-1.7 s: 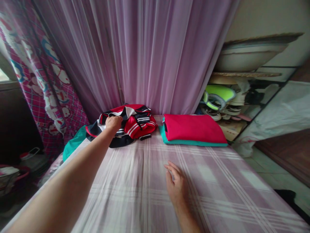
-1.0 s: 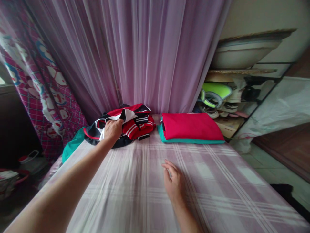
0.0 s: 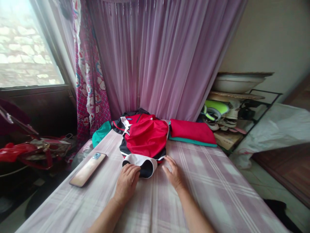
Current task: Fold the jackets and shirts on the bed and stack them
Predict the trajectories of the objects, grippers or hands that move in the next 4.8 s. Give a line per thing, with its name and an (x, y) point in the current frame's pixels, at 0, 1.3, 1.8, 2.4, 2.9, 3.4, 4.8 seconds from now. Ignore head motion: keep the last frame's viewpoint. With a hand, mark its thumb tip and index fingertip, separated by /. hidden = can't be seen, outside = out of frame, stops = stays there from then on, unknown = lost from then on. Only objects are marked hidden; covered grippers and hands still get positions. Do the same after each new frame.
red, white and navy zip jacket: (145, 141) (161, 148) (180, 154) (147, 151) (144, 155) (144, 153) (149, 155)
left hand: (137, 172)/(140, 168) (142, 168)/(145, 164) (173, 177)/(172, 176) (118, 156)/(120, 157) (115, 160)/(112, 159) (113, 160)/(112, 157) (112, 161)/(110, 159)
right hand: (164, 165)/(163, 157) (198, 154)/(199, 154) unknown

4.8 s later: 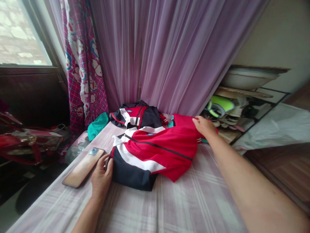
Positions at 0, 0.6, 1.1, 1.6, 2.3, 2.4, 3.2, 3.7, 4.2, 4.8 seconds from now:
red, white and navy zip jacket: (153, 152) (153, 154) (151, 156) (162, 143) (164, 152) (163, 153) (166, 154) (171, 159) (167, 173) (160, 159)
left hand: (112, 159)/(109, 156) (129, 129)/(130, 128) (134, 135)/(137, 131) (121, 116)/(117, 113) (132, 116)/(128, 111) (132, 125)/(129, 120) (122, 172)/(117, 171) (113, 153)/(110, 152) (120, 165)/(115, 164) (139, 161)/(141, 151)
right hand: (194, 120)/(195, 118) (191, 137)/(190, 140) (189, 140)/(189, 142) (228, 127)/(228, 126) (219, 124)/(221, 121) (212, 133)/(212, 130) (212, 181)/(212, 179) (244, 189)/(236, 179) unknown

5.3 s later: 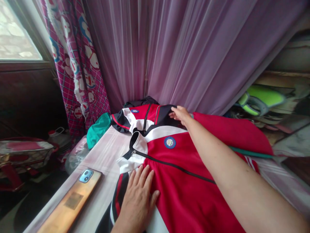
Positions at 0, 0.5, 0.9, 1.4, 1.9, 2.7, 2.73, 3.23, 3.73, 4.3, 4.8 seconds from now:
red, white and navy zip jacket: (177, 178) (178, 178) (179, 179) (179, 179) (177, 179) (189, 199) (190, 199) (207, 222) (206, 218) (209, 206) (207, 203)
left hand: (154, 189)/(155, 171) (155, 190)/(157, 171) (155, 191)/(157, 172) (155, 191)/(158, 172) (155, 191)/(155, 171) (151, 183)/(151, 169) (149, 184)/(150, 170) outside outside (134, 205)/(128, 179) (129, 196)/(130, 190)

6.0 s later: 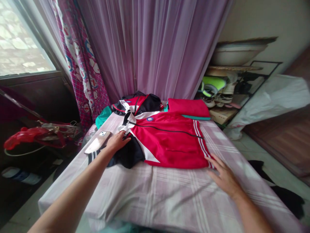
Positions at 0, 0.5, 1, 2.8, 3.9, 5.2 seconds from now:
red, white and navy zip jacket: (161, 139) (158, 139) (160, 145) (153, 143) (153, 141) (156, 138)
left hand: (130, 139)/(127, 133) (109, 159)/(107, 160) (127, 126)/(124, 126) unknown
right hand: (208, 169)/(204, 158) (213, 164)/(204, 161) (214, 157)/(208, 154) (181, 124)/(181, 121) (180, 125)/(180, 123) (169, 122)/(168, 119)

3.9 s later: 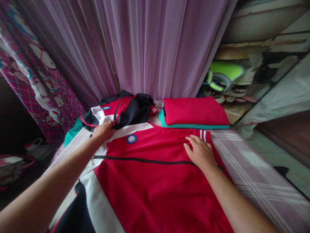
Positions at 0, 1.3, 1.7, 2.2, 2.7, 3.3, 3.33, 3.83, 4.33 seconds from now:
red, white and navy zip jacket: (145, 175) (148, 173) (153, 177) (146, 184) (147, 190) (145, 198) (144, 199) (146, 201) (146, 207)
left hand: (115, 130)/(113, 128) (135, 173)/(139, 154) (133, 171)/(137, 158) outside/(141, 227) outside outside outside/(88, 231) outside outside
right hand: (186, 143)/(185, 137) (168, 140)/(165, 132) (209, 150)/(207, 145) (247, 221)/(250, 214) outside/(258, 223) (196, 223)/(190, 197) (198, 224)/(192, 198) outside outside/(240, 229)

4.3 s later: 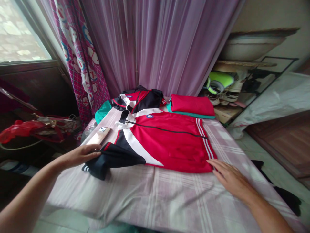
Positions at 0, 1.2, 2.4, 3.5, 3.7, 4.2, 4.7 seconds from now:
red, white and navy zip jacket: (159, 140) (158, 127) (164, 137) (161, 138) stops
left hand: (102, 151)/(104, 148) (126, 139)/(133, 136) (146, 110)/(146, 111) (122, 132)/(122, 131) (127, 133)/(129, 128) (143, 147)/(144, 138) (144, 148)/(144, 138)
right hand: (214, 171)/(206, 162) (206, 148)/(195, 141) (184, 149)/(179, 138) (176, 114)/(177, 111) (168, 135)/(166, 130) (193, 156)/(191, 147) (212, 149)/(217, 152)

